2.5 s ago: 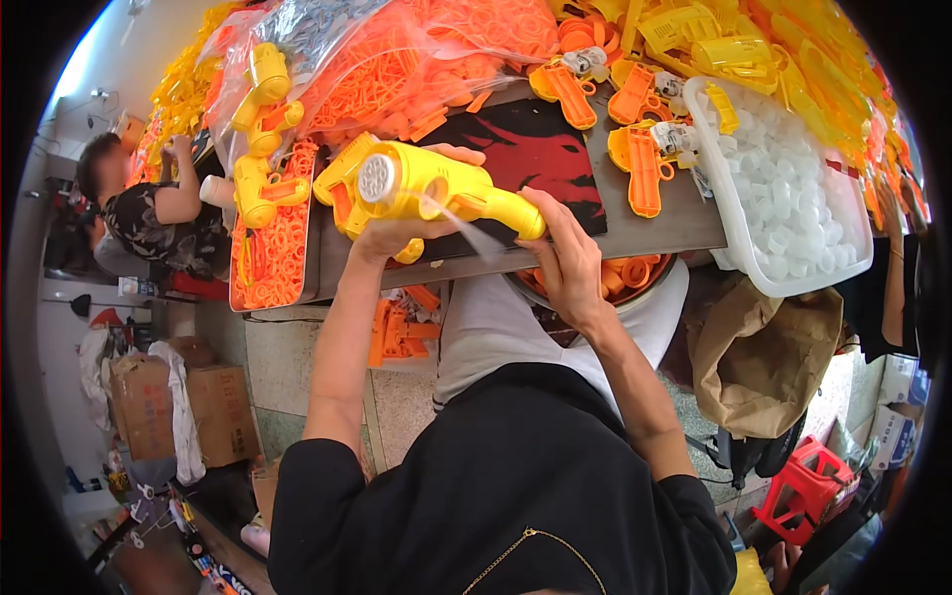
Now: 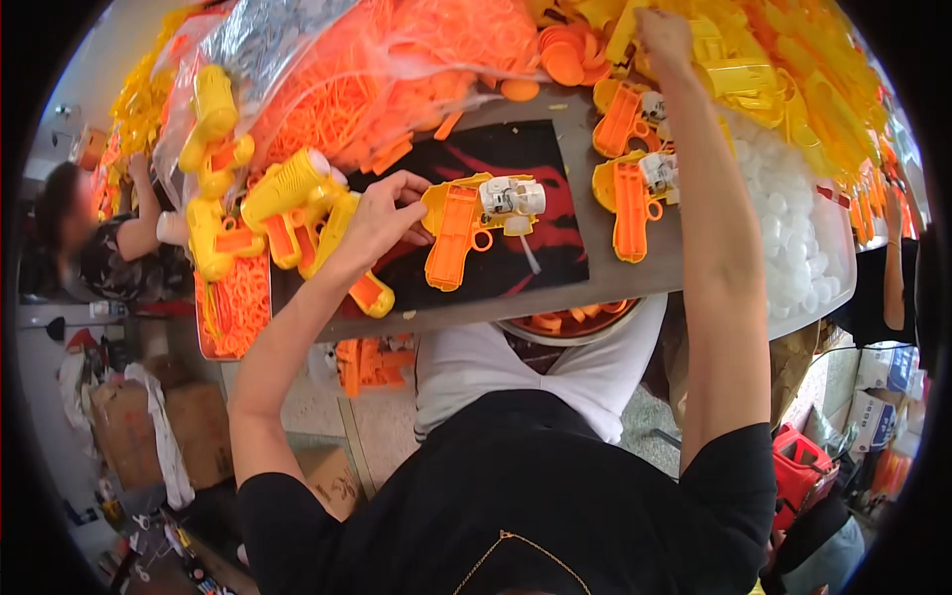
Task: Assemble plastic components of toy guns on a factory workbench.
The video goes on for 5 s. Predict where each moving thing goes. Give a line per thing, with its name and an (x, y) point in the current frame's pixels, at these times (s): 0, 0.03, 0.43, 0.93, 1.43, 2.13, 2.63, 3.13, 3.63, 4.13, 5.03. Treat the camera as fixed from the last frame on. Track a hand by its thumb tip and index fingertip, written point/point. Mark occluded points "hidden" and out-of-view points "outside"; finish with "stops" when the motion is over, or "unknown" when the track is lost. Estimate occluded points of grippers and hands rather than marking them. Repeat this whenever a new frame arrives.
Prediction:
toy gun half with orange grip and white motor: (470, 211) (480, 211) (449, 230) (452, 218) (453, 238) (453, 238) (453, 238) (453, 238) (447, 253) (442, 242) (440, 251)
yellow gun shell half: hidden hidden hidden (490, 104) (519, 131) (389, 65) (554, 126) (536, 139) stops
yellow gun shell half: (625, 30) (644, 34) (592, 39) (551, 74) (534, 81) (593, 67) (622, 33) (502, 156) (476, 208) (466, 196) (464, 226)
left hand: (414, 208)/(419, 195) (422, 210)/(426, 196) (432, 230)/(432, 202) (479, 269)/(482, 231) (489, 148)/(507, 101) (349, 70)/(363, 59) (541, 156)/(556, 99) (473, 197)/(488, 126) (461, 227)/(465, 178) (469, 230)/(482, 167) (453, 251)/(473, 198)
right hand: (614, 8)/(621, 23) (630, 9)/(631, 22) (620, 3)/(625, 21) (551, 42)/(539, 52) (536, 48)/(525, 61) (585, 57)/(565, 62) (612, 21)/(595, 29) (466, 102)/(459, 111) (537, 211)/(529, 171) (507, 236)/(517, 166) (502, 250)/(503, 179)

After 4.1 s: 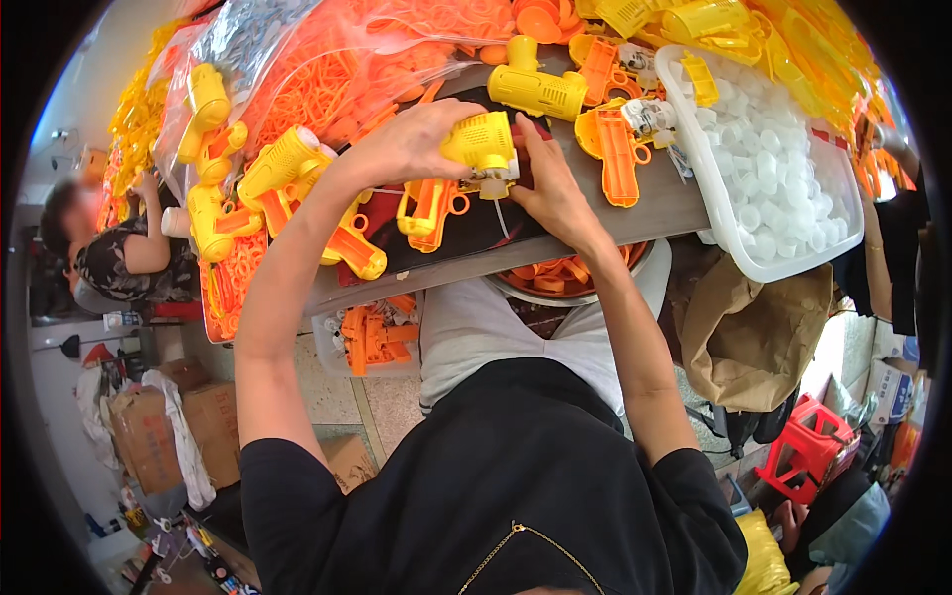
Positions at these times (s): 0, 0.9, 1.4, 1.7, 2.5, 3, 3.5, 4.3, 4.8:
toy gun half with orange grip and white motor: (443, 187) (441, 196) (440, 197) (440, 198) (442, 198) (442, 195) (440, 195) (465, 195) (462, 196)
yellow gun shell half: (469, 144) (468, 175) (470, 178) (472, 177) (471, 183) (468, 177) (468, 178) (484, 186) (472, 181)
left hand: (472, 178)/(485, 117) (457, 200)/(476, 147) (454, 202)/(472, 151) (455, 203)/(472, 155) (453, 212)/(474, 159) (457, 206)/(474, 154) (456, 207)/(475, 153) (467, 217)/(507, 142) (465, 210)/(452, 150)
right hand: (513, 187)/(520, 116) (508, 200)/(506, 128) (509, 203)/(505, 131) (510, 203)/(504, 130) (510, 201)/(499, 139) (511, 156)/(502, 147) (508, 162)/(507, 156) (490, 185)/(503, 155) (506, 214)/(511, 158)

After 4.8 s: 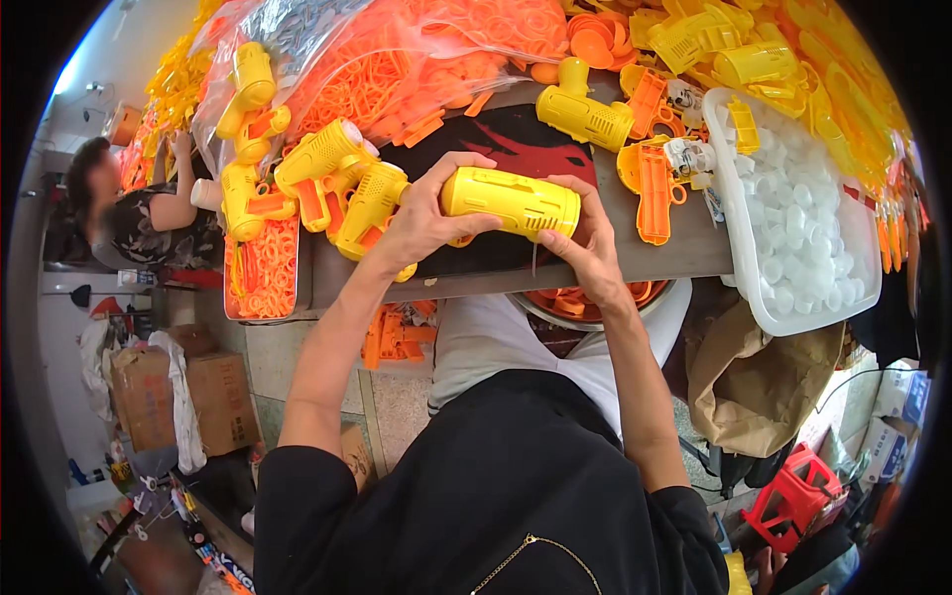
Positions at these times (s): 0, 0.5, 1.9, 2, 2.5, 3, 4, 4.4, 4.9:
toy gun half with orange grip and white motor: (498, 216) (483, 235) (450, 210) (447, 209) (465, 227) (494, 201) (501, 232) (502, 231) (489, 205)
yellow gun shell half: (509, 201) (494, 218) (442, 199) (445, 215) (461, 249) (477, 197) (491, 213) (492, 210) (484, 178)
left hand: (498, 228)/(492, 167) (482, 258)/(467, 189) (451, 246)/(456, 167) (440, 271)/(451, 155) (504, 281)/(483, 185) (468, 161)/(485, 137) (519, 212)/(521, 189) (520, 222)/(517, 175) (515, 206)/(513, 141)
right hand: (537, 237)/(549, 182) (524, 254)/(532, 183) (466, 217)/(481, 146) (475, 225)/(482, 160) (499, 255)/(499, 202) (539, 244)/(530, 210) (533, 211)/(545, 222) (529, 213)/(543, 223) (526, 196)/(530, 207)

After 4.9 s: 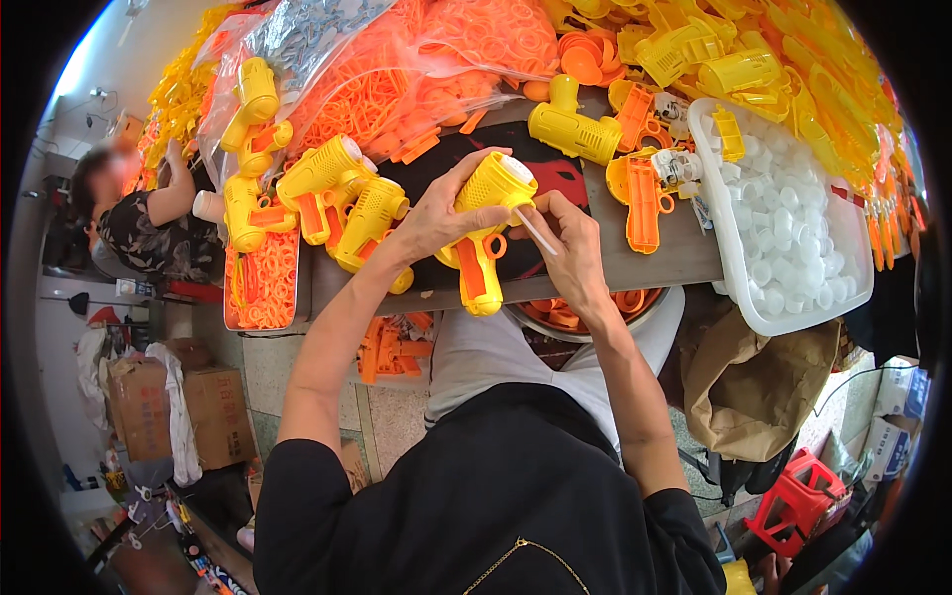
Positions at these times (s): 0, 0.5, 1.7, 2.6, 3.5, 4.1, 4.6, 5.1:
yellow gun shell half: (480, 192) (485, 187) (473, 204) (435, 217) (390, 199) stops
left hand: (510, 218)/(509, 156) (511, 212)/(513, 149) (500, 218)/(559, 196) (445, 237)/(441, 201) (503, 202)/(524, 166) (475, 210)/(500, 177) stops
right hand: (521, 209)/(525, 220) (533, 212)/(530, 219) (531, 194)/(514, 196) (525, 187)/(512, 190) (537, 201)/(528, 168) (506, 233)/(514, 168) stops

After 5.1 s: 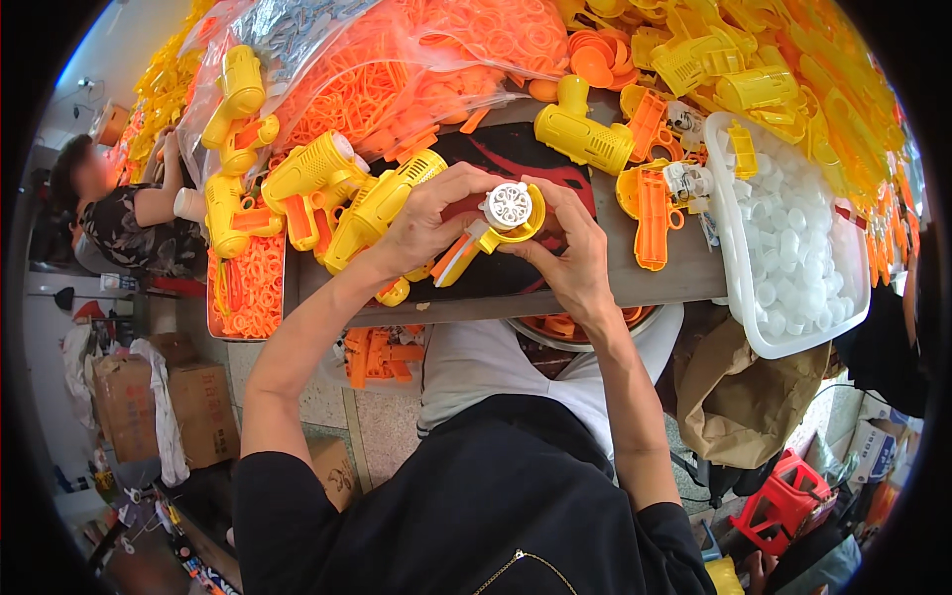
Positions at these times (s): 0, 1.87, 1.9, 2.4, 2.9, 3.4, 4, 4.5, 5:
toy gun half with orange grip and white motor: (498, 222) (510, 236) (511, 237) (492, 230) (477, 247) (476, 248) (478, 249) (498, 245) (534, 252)
yellow gun shell half: (384, 204) (384, 204) (384, 204) (402, 191) (517, 219) (515, 222) (523, 226) (519, 229) (538, 243)
left hand: (480, 222)/(504, 190) (523, 228)/(554, 188) (526, 232)/(557, 190) (425, 204)/(403, 148) (506, 244)/(529, 184) (501, 248)/(530, 194) (500, 259)/(533, 194) (516, 254)/(498, 207) (528, 276)/(508, 202)
right hand: (508, 249)/(522, 182) (556, 250)/(567, 184) (559, 252)/(568, 187) (561, 254)/(565, 195) (554, 247)/(560, 198) (551, 252)/(560, 203) (549, 240)/(570, 191) (558, 264)/(569, 214) (543, 287)/(561, 203)

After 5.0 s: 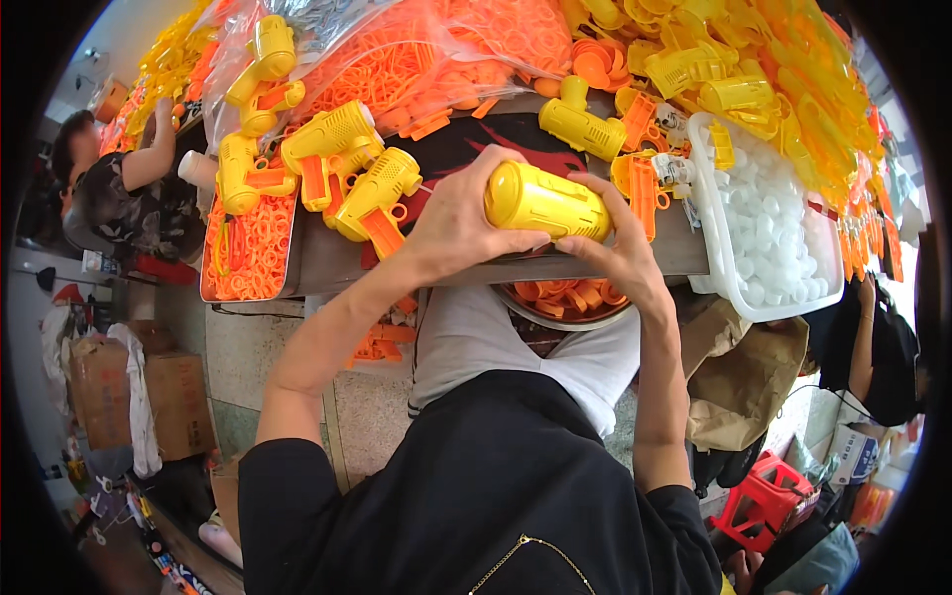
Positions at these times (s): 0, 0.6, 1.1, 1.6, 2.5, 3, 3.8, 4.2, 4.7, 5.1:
toy gun half with orange grip and white motor: (538, 216) (479, 164) (465, 163) (389, 124) (312, 101) stops
toy gun half with orange grip and white motor: (644, 178) (644, 178) (644, 178) (644, 178) (644, 178) (636, 184) (505, 207) (503, 195) (502, 193) (493, 209)
yellow gun shell half: (546, 202) (462, 157) (452, 157) (378, 111) (310, 92) stops
yellow gun shell half: hidden hidden hidden hidden hidden hidden (700, 5) outside (518, 100) (527, 181)
left hand: (535, 234)/(521, 166) (487, 221)/(494, 164) (488, 212)/(496, 161) (398, 140)/(365, 103) (281, 159)/(298, 113) (594, 171)/(588, 158) (464, 192)/(461, 190) (459, 175)/(457, 159) (520, 110)/(499, 77) (513, 196)/(534, 153)
right hand: (548, 243)/(564, 173) (547, 234)/(549, 178) (527, 222)/(534, 187) (552, 213)/(546, 187) (625, 220)/(619, 210) (619, 263)/(638, 232) (685, 17)/(711, 8) (686, 20)/(716, 12) (547, 181)/(542, 126) (572, 211)/(576, 158)

